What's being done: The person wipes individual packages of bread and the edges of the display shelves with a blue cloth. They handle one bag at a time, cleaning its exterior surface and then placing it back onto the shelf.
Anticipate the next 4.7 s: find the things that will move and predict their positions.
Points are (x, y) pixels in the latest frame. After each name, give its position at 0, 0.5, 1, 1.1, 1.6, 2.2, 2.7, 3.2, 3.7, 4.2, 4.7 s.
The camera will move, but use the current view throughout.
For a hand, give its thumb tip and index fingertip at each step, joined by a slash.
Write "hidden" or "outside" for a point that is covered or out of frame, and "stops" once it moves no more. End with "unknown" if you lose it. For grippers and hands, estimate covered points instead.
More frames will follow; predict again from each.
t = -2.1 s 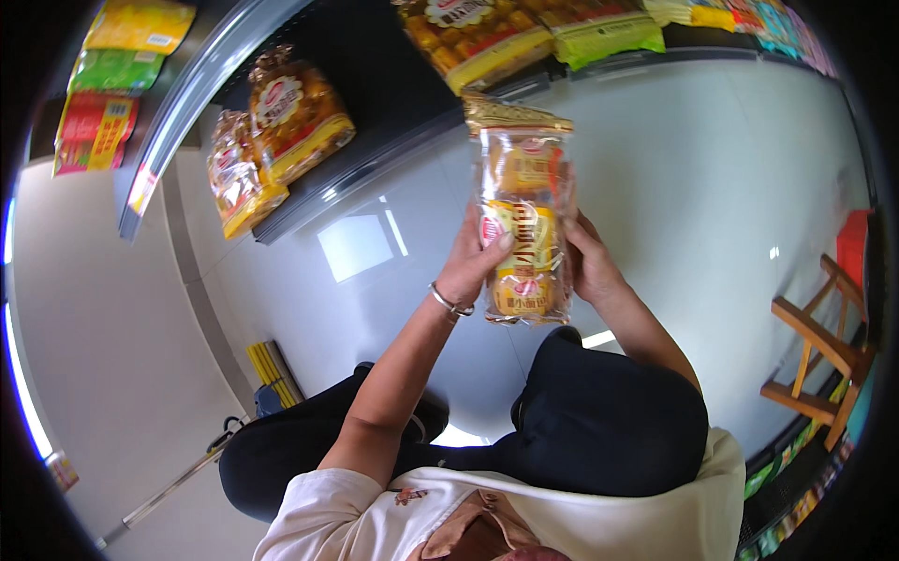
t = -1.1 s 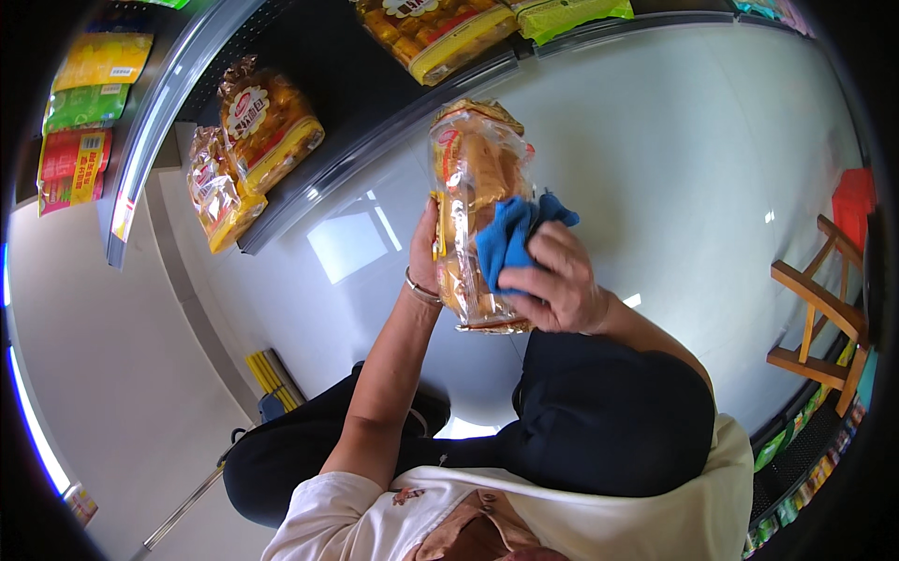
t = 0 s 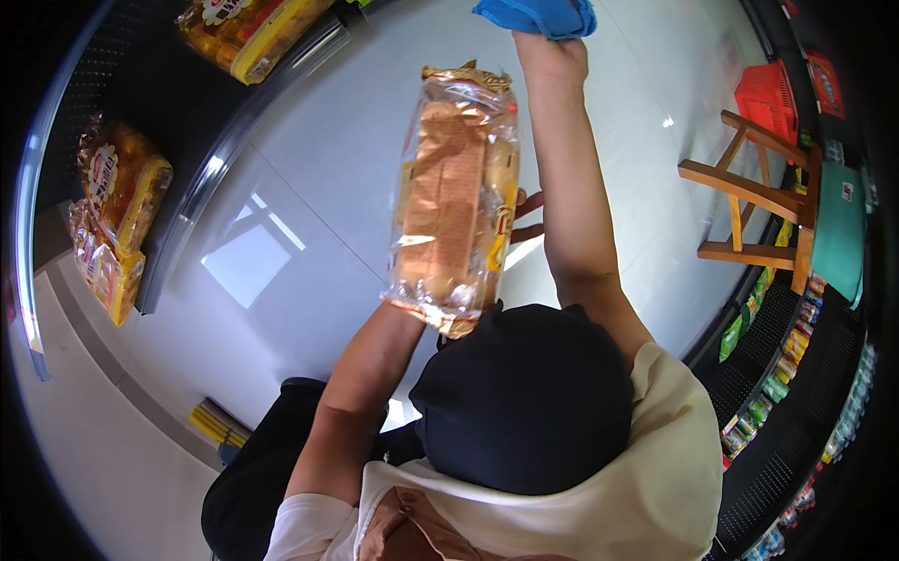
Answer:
narrow gold-ended bag of mini bread: (457, 199) (432, 180) (372, 169) (363, 169) (352, 159) (356, 179) (372, 190) (345, 184) (326, 179) (319, 174) (361, 165)
blue cloth: (537, 14) (465, 37) (422, 111) (390, 132) (403, 138) (417, 145) (368, 127) (367, 169) (412, 198) (422, 201) (424, 133)
left hand: (439, 182)/(497, 166) (409, 158)/(467, 145) (310, 164)/(354, 144) (315, 160)/(350, 143) (304, 169)/(300, 144) (316, 192)/(347, 172) (317, 192)/(360, 170) (297, 178)/(342, 147) (283, 185)/(321, 150) (290, 185)/(312, 154) (377, 193)/(318, 156)
right hand: outside (500, 7)/outside (455, 72)/(425, 70) (396, 138)/(384, 125) (406, 167)/(385, 141) (412, 131)/(410, 110) (392, 157)/(375, 131) (398, 199)/(369, 184) (426, 227)/(411, 230) (431, 228)/(420, 224) (402, 181)/(419, 127)

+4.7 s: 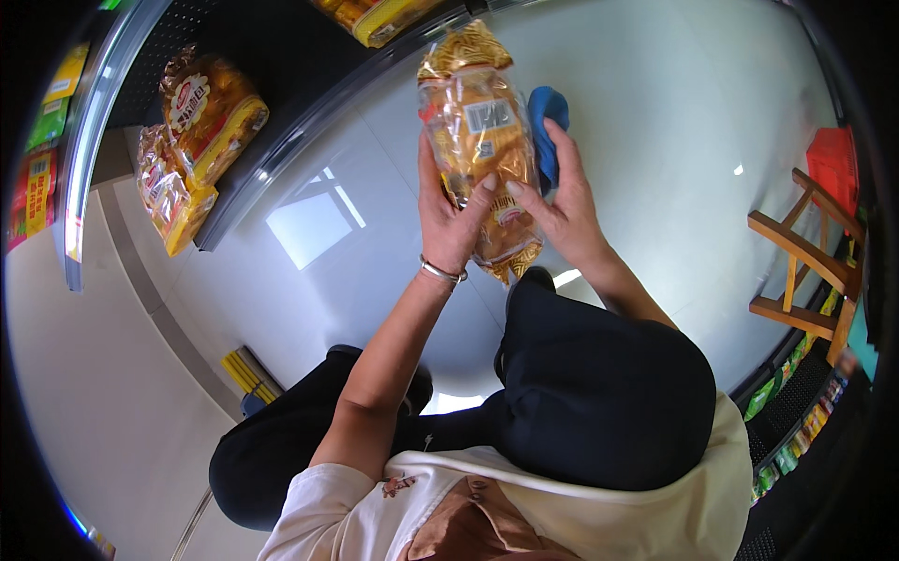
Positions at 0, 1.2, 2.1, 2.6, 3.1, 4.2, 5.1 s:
narrow gold-ended bag of mini bread: (480, 147) (460, 173) (412, 153) (491, 156) (477, 177) (436, 156) (367, 123)
blue cloth: (546, 132) (503, 193) (500, 202) (528, 166) (557, 128) (477, 202) (516, 205)
left hand: (494, 177)/(434, 129) (427, 167)/(458, 159) (387, 159)/(404, 143) (460, 174)/(423, 125) (431, 179)/(463, 164) (400, 160)/(448, 145) (305, 138)/(342, 107)
right hand: (519, 172)/(542, 125) (502, 233)/(507, 215) (497, 218)/(505, 221) (533, 178)/(519, 160) (563, 142)/(568, 107) (484, 252)/(483, 238) (519, 214)/(527, 209)

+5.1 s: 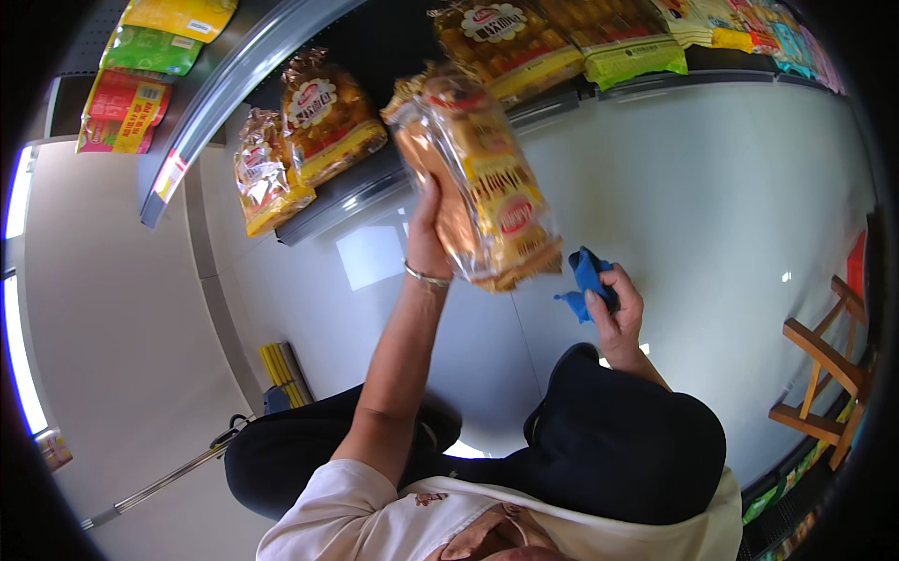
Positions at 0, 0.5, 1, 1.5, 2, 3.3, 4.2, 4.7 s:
narrow gold-ended bag of mini bread: (475, 180) (406, 93) (414, 81) (394, 69) (392, 66) (388, 78) stops
blue cloth: (589, 283) (552, 295) (553, 287) (553, 291) (554, 293) (484, 238) (530, 307) (541, 300)
left hand: (423, 178)/(459, 160) (391, 67)/(380, 76) (411, 44)/(362, 41) (436, 112)/(410, 59) (443, 111)/(409, 61) (432, 231)/(451, 206) (423, 158)/(433, 142) (472, 255)/(463, 251)
right hand: (589, 292)/(597, 289) (553, 307)/(562, 300) (552, 301)/(560, 295) (552, 301)/(561, 295) (557, 300)/(564, 293) (545, 315)/(541, 296) (527, 294)/(528, 281) (542, 288)/(540, 274)

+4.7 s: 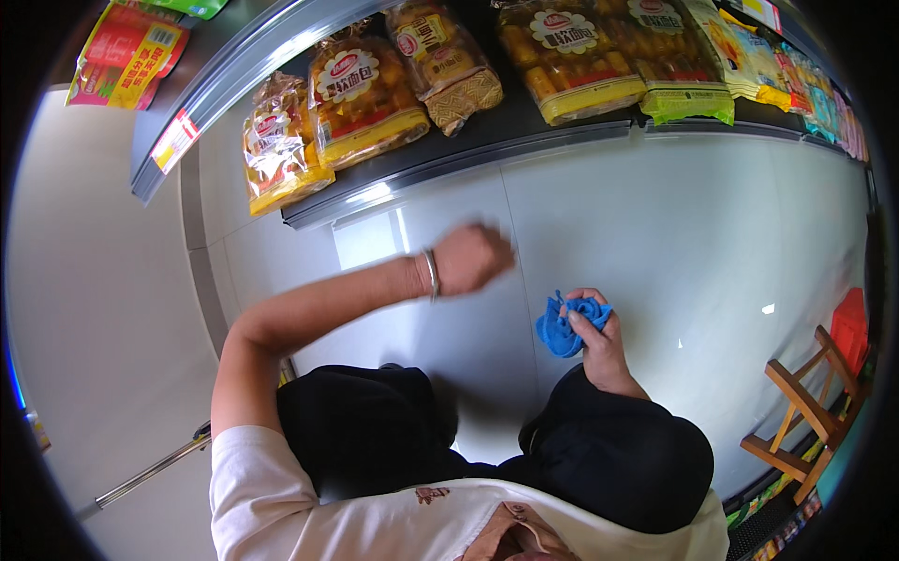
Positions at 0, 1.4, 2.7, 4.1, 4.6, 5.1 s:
blue cloth: (567, 324) (476, 167) (300, 272) (574, 406) (576, 408) (579, 390)
left hand: (503, 268)/(493, 262) (459, 426)/(481, 416) (435, 469)/(469, 475) (416, 368)/(430, 379) (541, 349)/(530, 326) (798, 310)/(796, 268)
right hand: (571, 313)/(570, 298) (476, 177)/(469, 159) (308, 276)/(294, 267) (589, 429)/(566, 418) (592, 422)/(567, 412) (589, 375)/(580, 348)

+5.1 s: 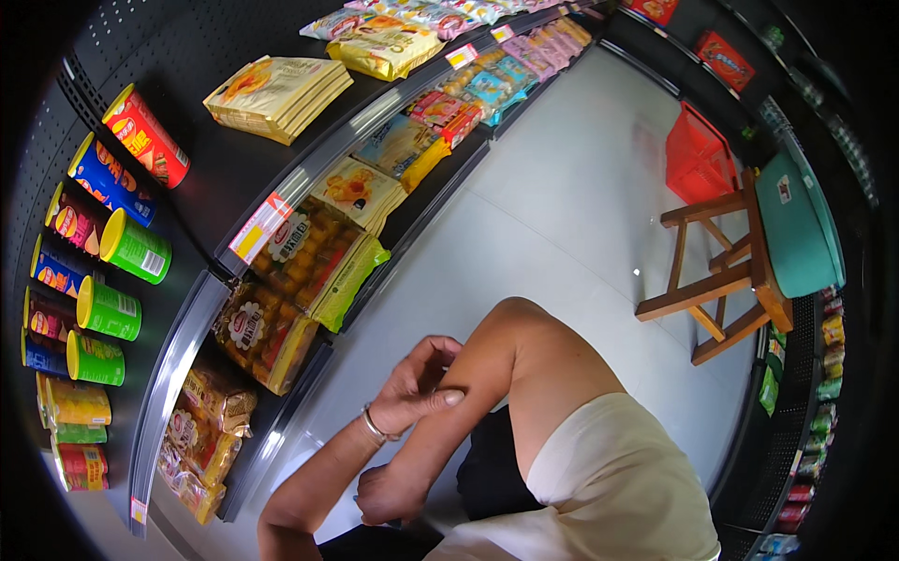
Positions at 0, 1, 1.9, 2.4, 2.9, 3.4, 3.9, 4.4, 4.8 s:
blue cloth: (421, 527) (406, 505) (407, 457) (386, 441) (382, 431) (302, 357) (297, 326) (292, 362) (332, 264)
wide yellow-edged bag of soft bread: (263, 335) (263, 335) (263, 335) (264, 329) (265, 332) (270, 349) (300, 335) (340, 321) (351, 338)
left hand: (464, 400)/(463, 352) (436, 428)/(427, 403) (306, 339)/(274, 326) (267, 351)/(255, 347) (253, 349)/(258, 343) (276, 396)/(272, 373) (312, 385)/(297, 358) (343, 381)/(330, 353) (368, 381)/(346, 347)
right hand: (410, 519)/(389, 510) (422, 502)/(405, 496) (420, 461)/(404, 454) (396, 455)/(378, 444) (379, 450)/(364, 437) (299, 381)/(287, 357) (332, 384)/(292, 362) (339, 414)/(299, 395) (337, 294)/(319, 269)

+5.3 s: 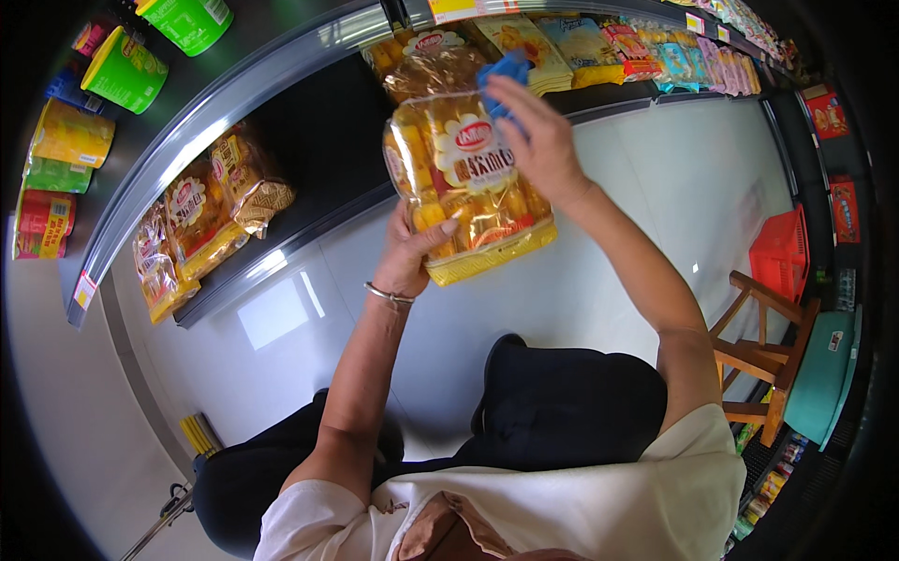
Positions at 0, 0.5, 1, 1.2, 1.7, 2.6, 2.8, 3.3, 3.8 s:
blue cloth: (503, 84) (450, 147) (505, 135) (487, 165) (499, 154) (519, 137) (490, 128) (444, 129) (409, 189)
wide yellow-edged bag of soft bread: (466, 171) (417, 151) (395, 143) (412, 161) (448, 152) (434, 190) (460, 193) (461, 200) (447, 182)
left hand: (457, 223)/(443, 183) (402, 201)/(397, 172) (391, 191)/(374, 160) (435, 199)/(404, 164) (484, 230)/(434, 163) (411, 204)/(410, 186) (447, 211)/(443, 190) (441, 218)/(432, 194) (403, 210)/(401, 188)
right hand: (504, 117)/(491, 86) (454, 209)/(433, 181) (507, 146)/(492, 127) (487, 151)/(474, 135) (484, 166)/(470, 140) (520, 124)/(521, 91) (477, 157)/(486, 107) (476, 171)/(456, 152) (440, 229)/(422, 221)

